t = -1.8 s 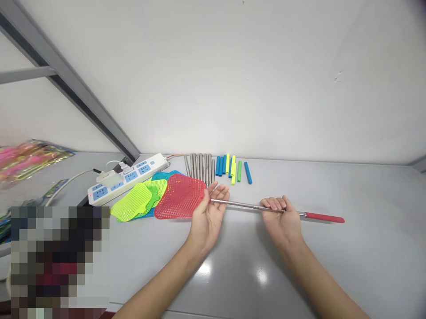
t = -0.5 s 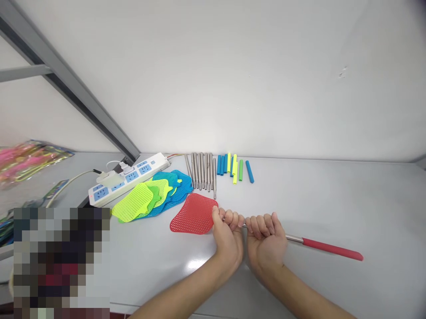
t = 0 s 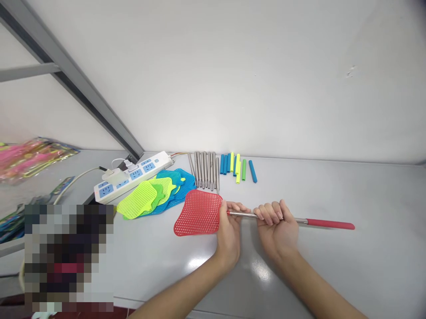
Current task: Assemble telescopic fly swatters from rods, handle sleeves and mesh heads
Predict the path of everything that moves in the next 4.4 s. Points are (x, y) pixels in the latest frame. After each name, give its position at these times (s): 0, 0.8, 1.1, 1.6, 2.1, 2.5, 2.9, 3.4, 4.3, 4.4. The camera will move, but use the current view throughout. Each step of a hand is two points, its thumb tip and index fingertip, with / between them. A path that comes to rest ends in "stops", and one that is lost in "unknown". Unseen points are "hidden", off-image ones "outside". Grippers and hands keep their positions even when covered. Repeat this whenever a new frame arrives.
red fly swatter: (244, 214) (251, 210) (248, 209) (246, 207) (254, 214) (249, 220) (250, 223) (252, 224) (252, 212) (251, 211)
left hand: (227, 202)/(236, 211) (239, 203)/(241, 224) (236, 200)/(238, 220) (229, 199)/(233, 217) (240, 209)/(244, 228) (236, 212)/(239, 232) (238, 214)/(240, 233) (240, 215)/(243, 236) (244, 208)/(248, 226) (244, 207)/(246, 224)
right hand: (280, 201)/(282, 219) (284, 192)/(291, 207) (281, 192)/(286, 201) (288, 190)/(295, 205) (291, 195)/(299, 209) (287, 205)/(294, 222) (287, 207)/(292, 225) (284, 210)/(288, 228) (277, 193)/(284, 204) (278, 192)/(283, 202)

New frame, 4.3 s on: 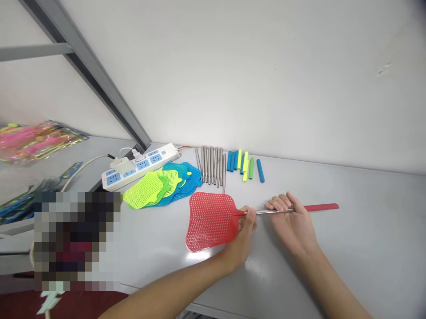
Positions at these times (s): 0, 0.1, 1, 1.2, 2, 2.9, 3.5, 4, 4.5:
red fly swatter: (260, 212) (259, 211) (253, 211) (254, 210) (262, 215) (255, 211) (254, 213) (256, 216) (259, 222)
right hand: (287, 195)/(294, 207) (288, 194)/(293, 205) (301, 192)/(307, 203) (306, 193)/(312, 203) (304, 203)/(310, 217) (296, 199)/(303, 214) (294, 200)/(302, 213) (292, 199)/(302, 212) (296, 203)/(303, 218)

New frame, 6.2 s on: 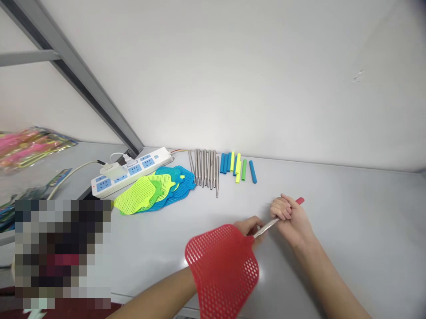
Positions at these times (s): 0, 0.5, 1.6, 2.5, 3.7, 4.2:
red fly swatter: (257, 234) (275, 250) (270, 243) (262, 243) (254, 187) (261, 189)
right hand: (283, 196)/(293, 209) (288, 186)/(293, 196) (282, 188)/(283, 200) (278, 190)/(274, 194) (293, 186)/(288, 184) (299, 186)/(294, 184)

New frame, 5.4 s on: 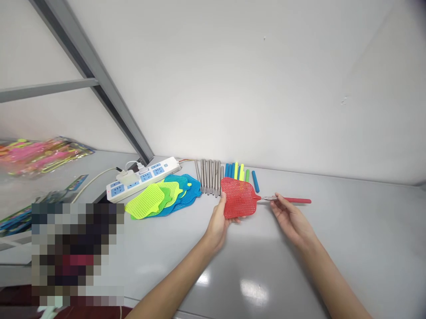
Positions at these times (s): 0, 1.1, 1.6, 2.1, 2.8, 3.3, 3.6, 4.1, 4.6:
red fly swatter: (265, 198) (307, 188) (312, 185) stops
telescopic metal rod: (222, 173) (222, 173) (222, 173) (222, 180) (227, 176) (263, 200) (263, 203) (266, 204) (268, 204)
left hand: (227, 195)/(242, 198) (239, 204)/(248, 214) (227, 201)/(225, 203) (219, 200)/(220, 205) (221, 197)/(225, 207) (237, 210)/(237, 220) (238, 205)/(237, 212) (242, 207)/(242, 217) (241, 204)/(241, 213)
right hand: (281, 197)/(280, 194) (325, 190)/(330, 187) (307, 187)/(303, 181) (263, 205)/(251, 205) (265, 203)/(252, 203) (268, 202)/(258, 196) (264, 205)/(257, 200) stops

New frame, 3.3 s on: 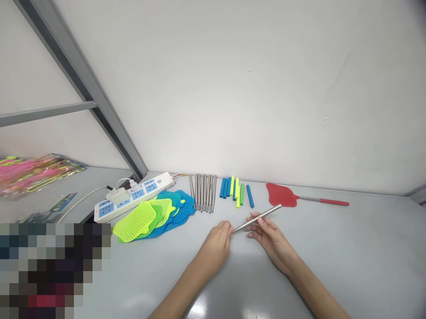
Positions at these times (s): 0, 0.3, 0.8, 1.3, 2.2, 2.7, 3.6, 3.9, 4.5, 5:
telescopic metal rod: (256, 219) (256, 222) (259, 222) (260, 222) (265, 225) (261, 228) (268, 229) (265, 230) (261, 233) (262, 235)
blue handle sleeve: (250, 196) (250, 196) (250, 196) (250, 196) (250, 196) (250, 196) (246, 195) (234, 208) (227, 208) (223, 209)
left hand: (231, 228)/(232, 240) (232, 223)/(232, 231) (236, 225)/(237, 236) (236, 222)/(236, 232) (242, 228)/(243, 240) (247, 200)/(245, 207) (248, 202)/(248, 205) (229, 216)/(232, 215) (223, 210)/(223, 211) (216, 206)/(215, 215)
right hand: (262, 219)/(252, 213) (259, 223)/(251, 217) (260, 221)/(254, 218) (260, 220)/(254, 218) (262, 219)/(254, 223) (260, 219)/(254, 227) (267, 216)/(258, 225) (264, 215)/(252, 221) (258, 221)/(247, 218) (258, 223)/(246, 220)

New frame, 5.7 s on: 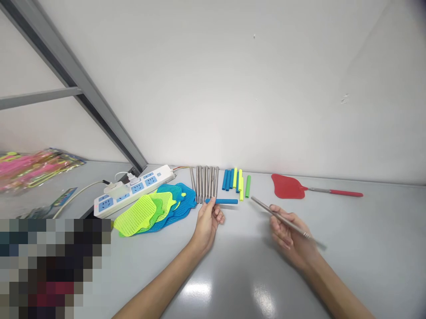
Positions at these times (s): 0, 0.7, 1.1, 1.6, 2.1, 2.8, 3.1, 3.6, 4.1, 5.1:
telescopic metal rod: (288, 222) (290, 210) (286, 215) (286, 215) (289, 214) (286, 216) (285, 216) (299, 218) (285, 223) (284, 238)
blue handle sleeve: (222, 201) (225, 202) (226, 202) (231, 207) (228, 204) (240, 211) (243, 213) (258, 231) (263, 238) (266, 247)
left hand: (214, 199)/(214, 208) (217, 200)/(216, 210) (219, 201)/(217, 210) (223, 203)/(221, 211) (221, 202)/(218, 212) (232, 209)/(232, 216) (236, 212)/(237, 217) (250, 237)/(255, 241) (257, 247)/(257, 256) (255, 255)/(253, 266)
right hand: (281, 214)/(272, 208) (296, 204)/(280, 197) (285, 209)/(270, 207) (284, 210)/(268, 209) (290, 209)/(274, 207) (284, 210)/(269, 211) (286, 210)/(271, 210) (300, 203)/(281, 217) (284, 208)/(279, 225) (300, 210)/(306, 229)

